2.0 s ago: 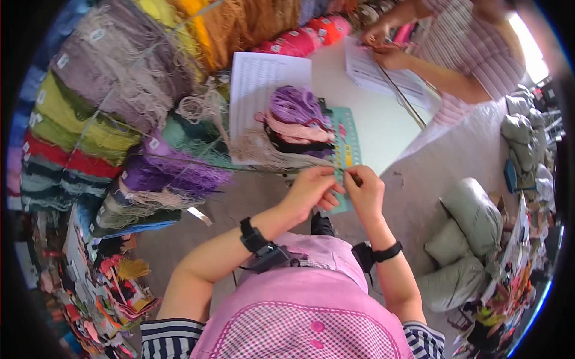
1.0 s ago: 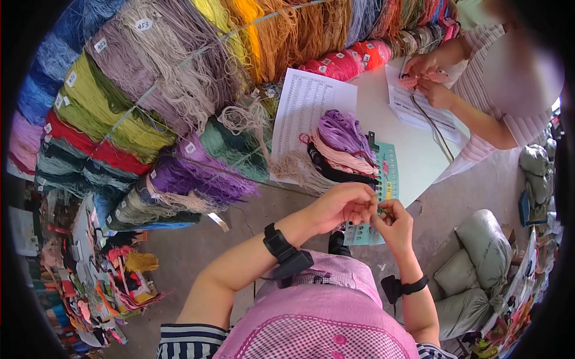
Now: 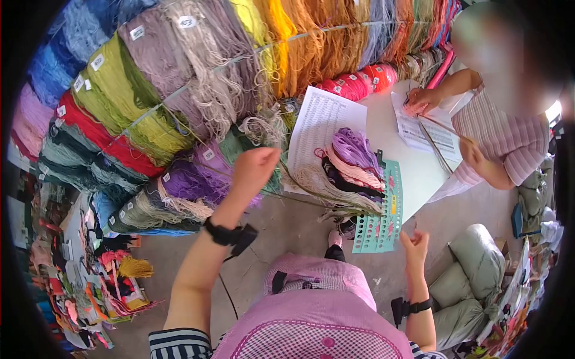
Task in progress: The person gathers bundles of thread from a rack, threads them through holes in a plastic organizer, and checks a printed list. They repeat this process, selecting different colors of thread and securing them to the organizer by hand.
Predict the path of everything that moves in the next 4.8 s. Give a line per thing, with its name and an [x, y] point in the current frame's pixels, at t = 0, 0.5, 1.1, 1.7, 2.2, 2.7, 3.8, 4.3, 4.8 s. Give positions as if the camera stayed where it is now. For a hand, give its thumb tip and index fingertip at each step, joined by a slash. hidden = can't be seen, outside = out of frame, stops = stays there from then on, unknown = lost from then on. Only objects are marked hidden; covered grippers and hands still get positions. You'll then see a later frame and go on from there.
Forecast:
teal plastic thread organizer with threads: [383, 208] [386, 217] [380, 140] [126, 266] [52, 218] [91, 229] [106, 227] stops
printed paper list: [322, 130] [313, 127] [195, 235] [169, 339] [103, 297] [91, 256] [87, 272] stops
red thread skein: hidden hidden [111, 257] [111, 257] [111, 257] [111, 257] [131, 289] [112, 263] [86, 254]
empty pink plastic thread organizer: hidden hidden [115, 278] [115, 278] [115, 278] [115, 278] [134, 304] [129, 293] [129, 286]
left hand: [278, 157]/[276, 149] [306, 153]/[300, 151] [191, 251]/[190, 244] [175, 350]/[176, 346] [114, 308]/[114, 305] [100, 261]/[102, 261] [132, 308]/[126, 302] [125, 297]/[119, 291] [72, 273]/[73, 268]
right hand: [404, 235]/[415, 230] [393, 258]/[392, 243] [334, 204]/[319, 189] [108, 293]/[105, 277] [47, 234]/[45, 230] [83, 233]/[83, 233] [123, 294]/[123, 288] [94, 263]/[97, 270] [68, 255]/[71, 262]

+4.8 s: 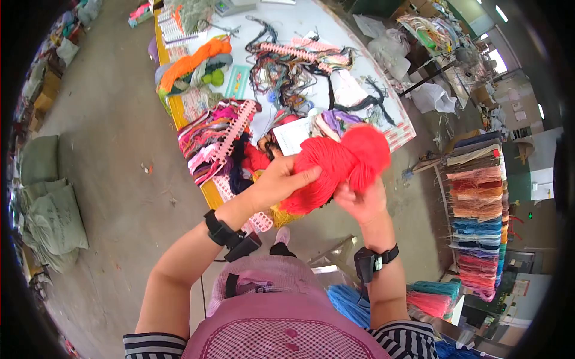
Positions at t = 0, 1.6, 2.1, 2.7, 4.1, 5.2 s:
red thread skein: [334, 166] [326, 167] [313, 153] [307, 144] [271, 164] [281, 153]
red thread strand: hidden hidden hidden [356, 141] [335, 186] [328, 158]
left hand: [322, 181]/[328, 173] [300, 84]/[327, 82] [352, 108]/[367, 127] [358, 130]/[361, 134] [329, 168]/[323, 172] [327, 150]/[328, 153]
right hand: [365, 158]/[345, 164] [374, 211]/[361, 199] [362, 145]/[360, 149] [364, 143]/[360, 145] [355, 157]/[353, 162] [331, 165]/[339, 156]

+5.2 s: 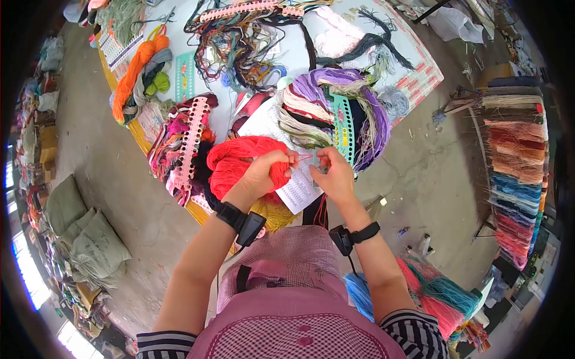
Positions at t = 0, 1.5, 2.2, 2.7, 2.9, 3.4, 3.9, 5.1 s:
red thread skein: [244, 162] [240, 190] [243, 191] [215, 175] [239, 162] [269, 155] [267, 153] [239, 198]
red thread strand: [305, 158] hidden hidden [274, 135] stops
red thread strand: hidden hidden [297, 201] [408, 197] [394, 197] [341, 193] [332, 158] hidden
left hand: [293, 159]/[299, 157] [273, 193]/[283, 178] [279, 192]/[284, 184] [158, 149]/[178, 128] [263, 150]/[274, 147] [326, 151]/[328, 154] [324, 153]/[324, 154] [212, 164]/[262, 144]
right hand: [311, 168]/[321, 151] [297, 194]/[290, 196] [303, 197]/[295, 199] [465, 200]/[466, 202] [460, 177]/[460, 174] [336, 155]/[337, 152] [330, 163]/[335, 155] [266, 184]/[261, 182]

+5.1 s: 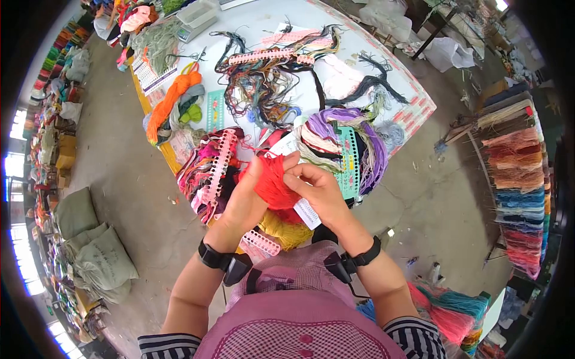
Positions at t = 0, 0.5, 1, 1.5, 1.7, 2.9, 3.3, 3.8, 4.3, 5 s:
red thread skein: [272, 181] [272, 182] [274, 183] [247, 181] [236, 186] [289, 176] [296, 169] [289, 167] [252, 204] [229, 250]
red thread strand: hidden hidden [311, 178] [380, 195] [412, 209] [334, 189] [333, 187] [315, 175] hidden hidden
left hand: [259, 154]/[289, 149] [299, 184]/[306, 173] [299, 181]/[305, 176] [202, 160]/[206, 156] [189, 162]/[200, 152] [341, 178]/[339, 178] [342, 163]/[345, 162] [312, 157]/[311, 164] [287, 210]/[305, 212] [199, 326]/[290, 243]
right hand: [289, 178]/[285, 179] [314, 185]/[306, 191] [325, 179]/[314, 188] [418, 187]/[415, 189] [471, 203]/[469, 204] [348, 182]/[351, 176] [344, 185]/[349, 176] [342, 182]/[343, 163] [292, 205]/[291, 147] [291, 323]/[260, 314]

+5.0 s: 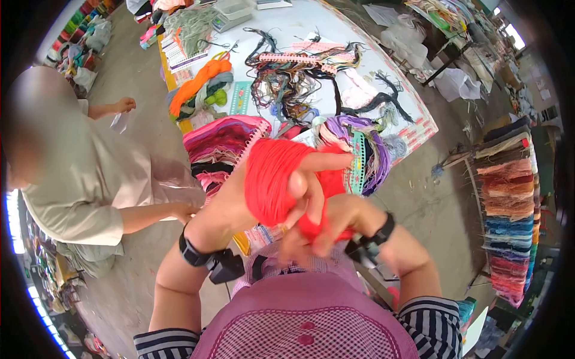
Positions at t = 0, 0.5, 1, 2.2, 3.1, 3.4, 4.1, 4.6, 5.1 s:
teal plastic thread organizer with threads: [357, 163] [357, 163] [357, 163] [362, 158] [366, 164] [365, 166] [371, 161] [519, 172] [538, 222]
printed paper list: [307, 139] [307, 139] [307, 139] [307, 139] [307, 139] [307, 139] [323, 153] [374, 134] [528, 171]
red thread skein: [283, 184] [266, 211] [268, 234] [268, 203] [268, 203] [268, 203] [268, 203] [268, 203] hidden
red thread strand: [311, 173] [311, 173] [311, 173] [311, 173] [322, 171] [319, 170] hidden hidden hidden
left hand: [309, 187]/[348, 166] [260, 221]/[256, 209] [238, 212]/[241, 215] [344, 173]/[346, 175] [322, 172]/[320, 174] [350, 182]/[350, 183] [309, 184]/[304, 184] [344, 126]/[345, 121] [496, 154]/[497, 153]
right hand: [322, 264]/[288, 261] [252, 215]/[240, 201] [302, 214]/[306, 222] [362, 169]/[361, 166] [365, 173]/[362, 171] [363, 178]/[362, 176] [371, 168]/[367, 163] [525, 180]/[523, 176] [540, 229]/[540, 232]

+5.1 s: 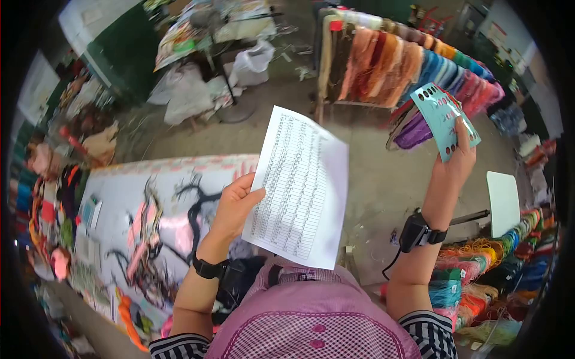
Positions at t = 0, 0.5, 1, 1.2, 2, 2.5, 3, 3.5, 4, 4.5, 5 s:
teal plastic thread organizer with threads: [445, 119] [509, 129] [544, 141] [553, 143] [549, 208] [525, 209] [496, 207] [495, 209] stops
printed paper list: [298, 188] [388, 103] [458, 102] [479, 114] [516, 164] [507, 191] [508, 197] [511, 204] stops
left hand: [264, 192]/[269, 176] [361, 100]/[369, 94] [440, 90]/[443, 91] [463, 100]/[466, 102] [513, 154]/[515, 161] [511, 183]/[511, 187] [509, 190]/[514, 196] [502, 192]/[509, 201] [502, 193]/[510, 204] [501, 194]/[509, 205] [546, 201]/[545, 206]
right hand: [460, 119]/[463, 117] [521, 126]/[521, 125] [541, 134]/[548, 136] [547, 136]/[553, 136] [556, 193]/[556, 199] [534, 200]/[534, 209] [500, 197]/[499, 202] [499, 199]/[496, 205] [499, 196]/[505, 209] [497, 198]/[502, 212] [526, 208]/[525, 216]

